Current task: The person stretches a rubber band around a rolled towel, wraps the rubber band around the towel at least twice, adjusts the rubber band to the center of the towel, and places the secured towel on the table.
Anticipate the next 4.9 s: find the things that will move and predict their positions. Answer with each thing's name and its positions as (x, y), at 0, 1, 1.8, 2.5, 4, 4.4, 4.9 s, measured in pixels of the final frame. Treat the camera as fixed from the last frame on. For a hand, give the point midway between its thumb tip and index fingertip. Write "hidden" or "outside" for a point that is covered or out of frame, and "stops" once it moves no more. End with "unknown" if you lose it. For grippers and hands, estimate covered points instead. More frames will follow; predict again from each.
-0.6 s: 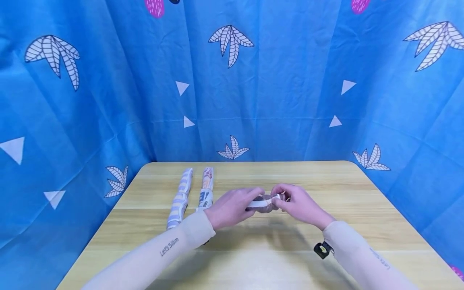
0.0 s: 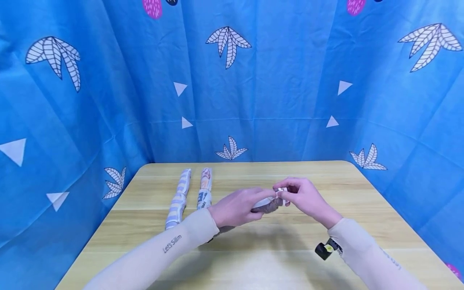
rolled brown towel with white edge: (257, 209) (242, 225) (244, 225) (249, 228) (244, 227) stops
left hand: (268, 205) (261, 207) (261, 210) (266, 211) (259, 205) stops

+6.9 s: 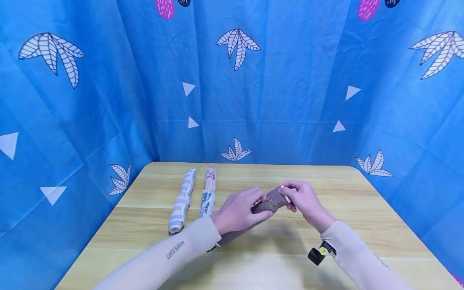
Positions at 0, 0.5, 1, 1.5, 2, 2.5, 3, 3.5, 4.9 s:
rolled brown towel with white edge: (261, 208) (256, 219) (250, 228) (251, 227) (250, 225) (250, 233) (248, 233) (248, 234) (249, 240)
thin tan rubber band: (269, 202) (271, 200) (273, 203) (274, 203) (274, 202) (272, 207) (271, 212) (271, 207) (271, 213)
left hand: (264, 211) (267, 201) (270, 208) (269, 208) (269, 206) (266, 215) (264, 219) (265, 214) (263, 223)
right hand: (276, 191) (273, 191) (273, 194) (274, 193) (275, 193) (273, 197) stops

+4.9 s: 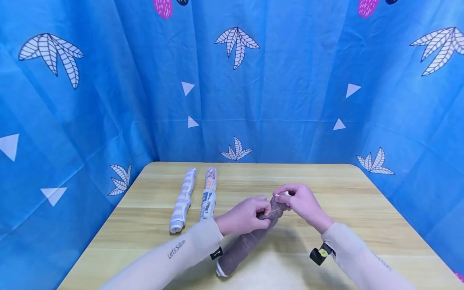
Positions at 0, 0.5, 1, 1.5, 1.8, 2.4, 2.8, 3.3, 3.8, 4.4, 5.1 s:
rolled brown towel with white edge: (249, 238) (265, 212) (253, 226) (260, 212) (253, 225) (251, 225) (258, 210) (263, 209) (264, 210) (252, 224) (260, 208)
thin tan rubber band: (272, 212) (273, 206) (268, 205) (271, 207) (269, 203) (267, 206) (271, 203) (270, 207) (267, 206) (263, 206) (268, 203)
left hand: (263, 222) (267, 215) (262, 213) (260, 213) (265, 212) (263, 208) (269, 208) (266, 212) (260, 216) (261, 214) (266, 209)
right hand: (274, 197) (283, 193) (276, 197) (277, 191) stops

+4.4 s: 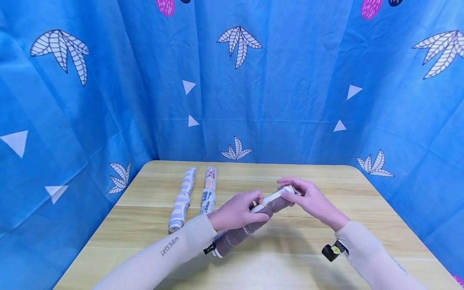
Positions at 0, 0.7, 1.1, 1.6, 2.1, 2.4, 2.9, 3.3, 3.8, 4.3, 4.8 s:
rolled brown towel with white edge: (253, 225) (261, 209) (264, 214) (267, 219) (258, 208) (257, 208) (258, 209) (264, 212) (268, 217) (263, 217) (261, 217)

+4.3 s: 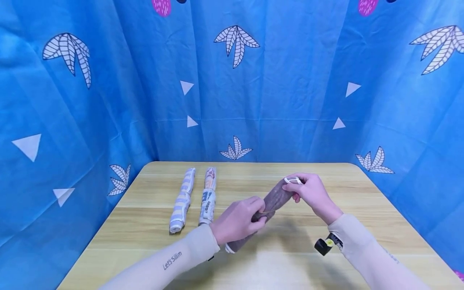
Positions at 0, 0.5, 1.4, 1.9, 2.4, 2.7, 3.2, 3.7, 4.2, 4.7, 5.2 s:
left hand: (261, 220) (258, 215) (267, 210) (265, 221) (262, 220) (260, 216) (264, 214) (267, 215) (260, 223) (260, 216) (265, 214)

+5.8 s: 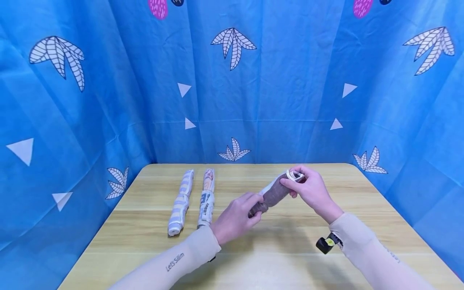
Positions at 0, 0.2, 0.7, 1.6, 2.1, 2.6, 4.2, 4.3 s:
rolled brown towel with white edge: (259, 209) (259, 208) (263, 213) (263, 214) (261, 210) (262, 212) (283, 188) (283, 188)
thin tan rubber band: hidden hidden hidden (262, 214) hidden hidden hidden (248, 214)
left hand: (260, 208) (261, 207) (262, 217) (255, 214) (261, 215) (261, 217) (251, 227) (254, 217)
right hand: (282, 179) (282, 178) (282, 182) (278, 181) (278, 181) (278, 181) (299, 166) (301, 168)

